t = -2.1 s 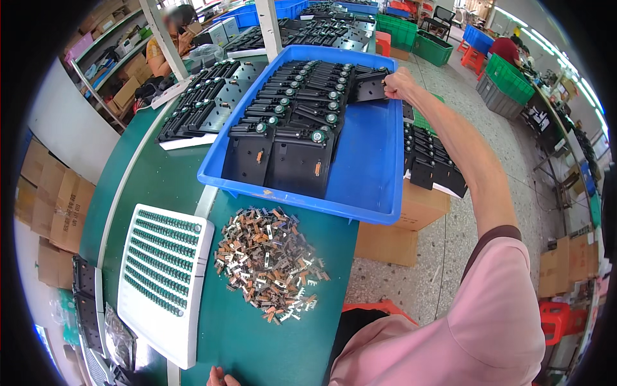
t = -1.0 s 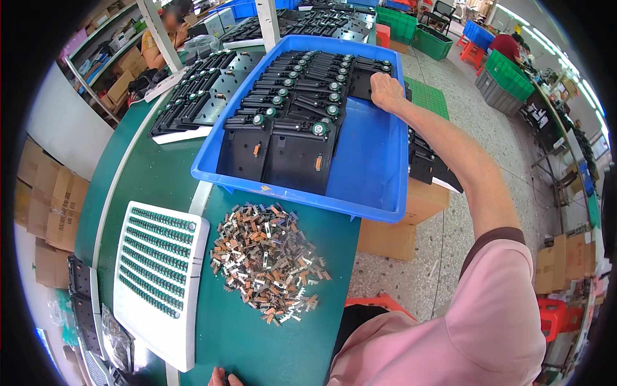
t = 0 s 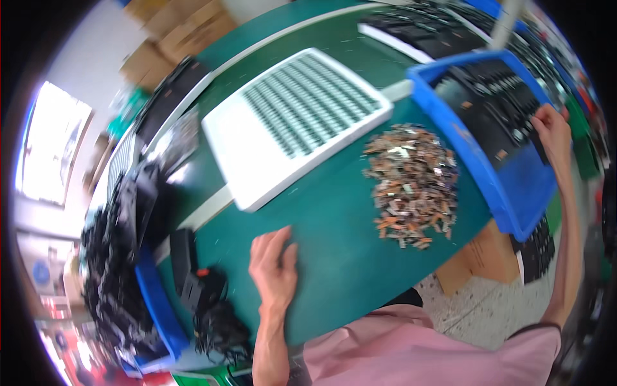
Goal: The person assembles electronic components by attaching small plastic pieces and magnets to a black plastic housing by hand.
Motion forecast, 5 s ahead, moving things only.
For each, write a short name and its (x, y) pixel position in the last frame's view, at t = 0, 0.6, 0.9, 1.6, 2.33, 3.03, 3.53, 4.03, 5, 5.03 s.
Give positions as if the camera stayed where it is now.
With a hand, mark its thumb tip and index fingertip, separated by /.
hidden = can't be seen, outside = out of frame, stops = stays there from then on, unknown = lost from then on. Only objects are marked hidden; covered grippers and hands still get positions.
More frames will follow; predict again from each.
black plastic housing plate: hidden (132, 237) (132, 237) (129, 233) (122, 199) (230, 236) (303, 237) (313, 242) stops
left hand: (292, 246)/(288, 230) (308, 246)/(303, 228) (312, 245)/(308, 225) (315, 241)/(311, 225) (294, 237)/(257, 216) (251, 254)/(220, 236) (285, 256)/(251, 216) (290, 237)/(271, 220) stops
right hand: (536, 123)/(539, 123) (172, 227)/(171, 215) (136, 215)/(128, 200) (150, 239)/(131, 239) (156, 212)/(136, 194) (249, 259)/(238, 227) (322, 217)/(315, 187) (321, 214)/(319, 191) (298, 153)/(297, 145) (296, 153)/(296, 144)

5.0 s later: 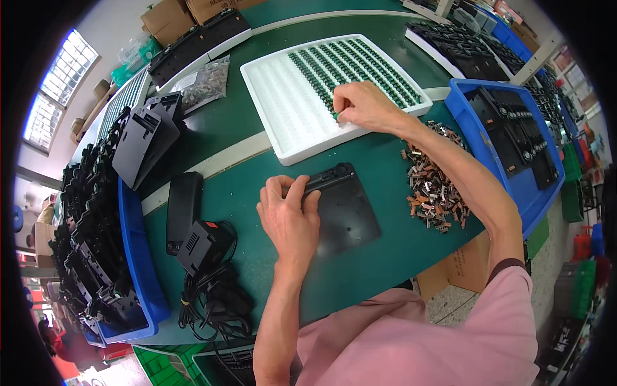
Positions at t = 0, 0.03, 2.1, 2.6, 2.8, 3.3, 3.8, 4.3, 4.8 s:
small round green magnet piece: (338, 118) (339, 115) (340, 167) (341, 169) (341, 168) (339, 169) (339, 168) stops
right hand: (340, 120)/(341, 112) (339, 119)/(340, 111) (343, 169)/(342, 160) (351, 167)/(341, 161) (351, 168)/(341, 163) (349, 169)/(342, 164) (348, 165)/(341, 161) (418, 165)/(414, 156) (404, 147)/(401, 142)

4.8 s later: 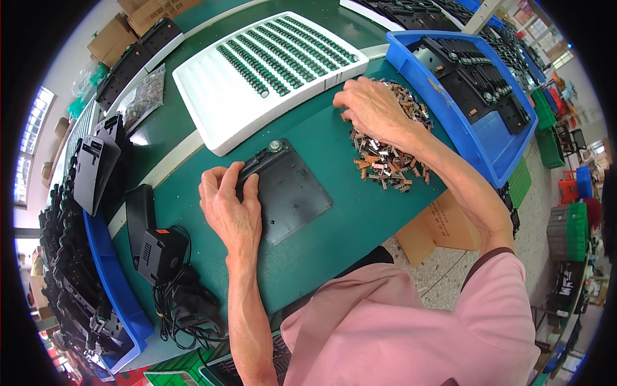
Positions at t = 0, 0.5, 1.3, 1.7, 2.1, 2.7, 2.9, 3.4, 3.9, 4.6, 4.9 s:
small copper metal clip: hidden (341, 114) (302, 155) (300, 164) (302, 166) stops
right hand: (348, 110)/(344, 106) (348, 118)/(340, 114) (307, 158)/(299, 153) (305, 169)/(298, 163) (306, 173)/(300, 166) (308, 173)/(301, 167) (308, 172)/(303, 166) (305, 175)/(309, 169) (311, 173)/(311, 167) stops

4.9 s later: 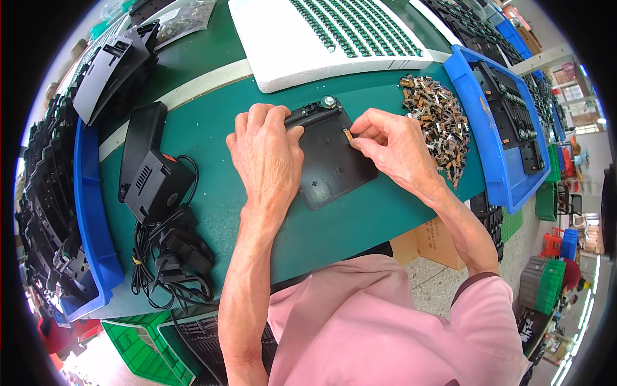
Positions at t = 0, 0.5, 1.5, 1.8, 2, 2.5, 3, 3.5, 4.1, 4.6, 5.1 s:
black plastic housing plate: (331, 153) (330, 153) (327, 153) (328, 155) (327, 157) (328, 157) (329, 157) (330, 157) (340, 171) (343, 196) (526, 152)
small round green magnet piece: (329, 101) (329, 102) (326, 98) (329, 101) (329, 104) (330, 103) (331, 103) (332, 103) (354, 120) (487, 131) (548, 150)
small copper metal clip: (349, 136) (348, 135) (347, 135) (348, 138) (349, 140) (349, 142) (351, 141) (352, 141) (365, 160) (369, 186) (534, 173)
right hand: (358, 140)/(357, 137) (357, 139)/(355, 135) (363, 136)/(357, 108) (360, 142)/(353, 120) (358, 145)/(352, 124) (356, 149)/(349, 136) (359, 148)/(350, 133) (361, 146)/(354, 133) (357, 139)/(348, 112) (371, 160)/(378, 148) (542, 165)/(547, 152)

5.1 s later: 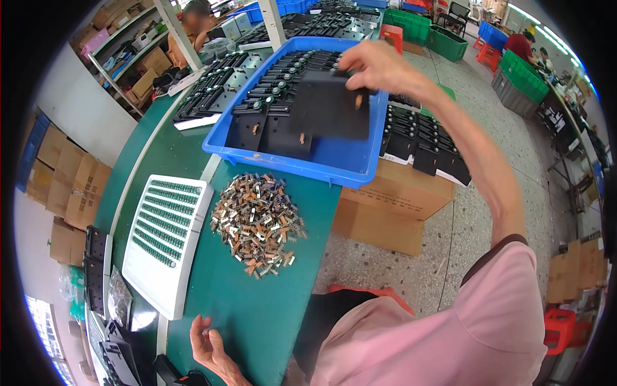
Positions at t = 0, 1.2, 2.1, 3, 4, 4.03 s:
black plastic housing plate: (331, 104) (365, 86) (362, 87) (364, 82) hidden hidden
small copper metal clip: (359, 100) (378, 85) hidden hidden hidden hidden
left hand: (210, 330)/(196, 318) (206, 338)/(194, 329) (211, 338)/(197, 329) (220, 328)/(207, 319) (237, 306)/(220, 300) (238, 306)/(220, 299)
right hand: (352, 86)/(343, 69) (377, 69)/(373, 63) (373, 67)/(372, 67) (365, 58)/(362, 48) (121, 349)/(109, 328) (123, 349)/(111, 328)

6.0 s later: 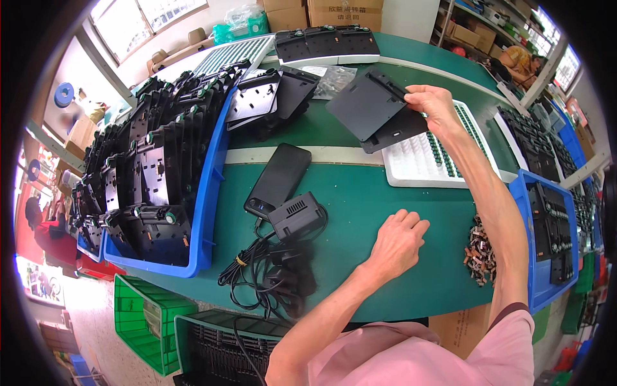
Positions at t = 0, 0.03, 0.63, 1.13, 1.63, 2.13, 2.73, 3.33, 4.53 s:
black plastic housing plate: (367, 104) (369, 107) (357, 115) (390, 110) (461, 248) (428, 238) (419, 236) (427, 236) (426, 239)
black plastic housing plate: (394, 129) (395, 132) (383, 133) (361, 136) (373, 126) stops
small round green magnet piece: hidden hidden hidden hidden hidden hidden (437, 164) (435, 162) (431, 201)
left hand: (417, 243)/(424, 226) (417, 243)/(424, 227) (417, 244)/(425, 228) (413, 222)/(416, 214) (451, 267)/(433, 199) (400, 226)/(399, 185) (395, 231)/(387, 202) (404, 218)/(405, 202) (398, 214)/(402, 201)
right hand: (406, 95)/(404, 88) (404, 97)/(402, 90) (386, 103)/(386, 99) (434, 93)/(430, 88) (470, 205)/(471, 202) (432, 194)/(430, 180) (435, 216)/(434, 200) (440, 160)/(436, 154) (434, 204)/(431, 199)

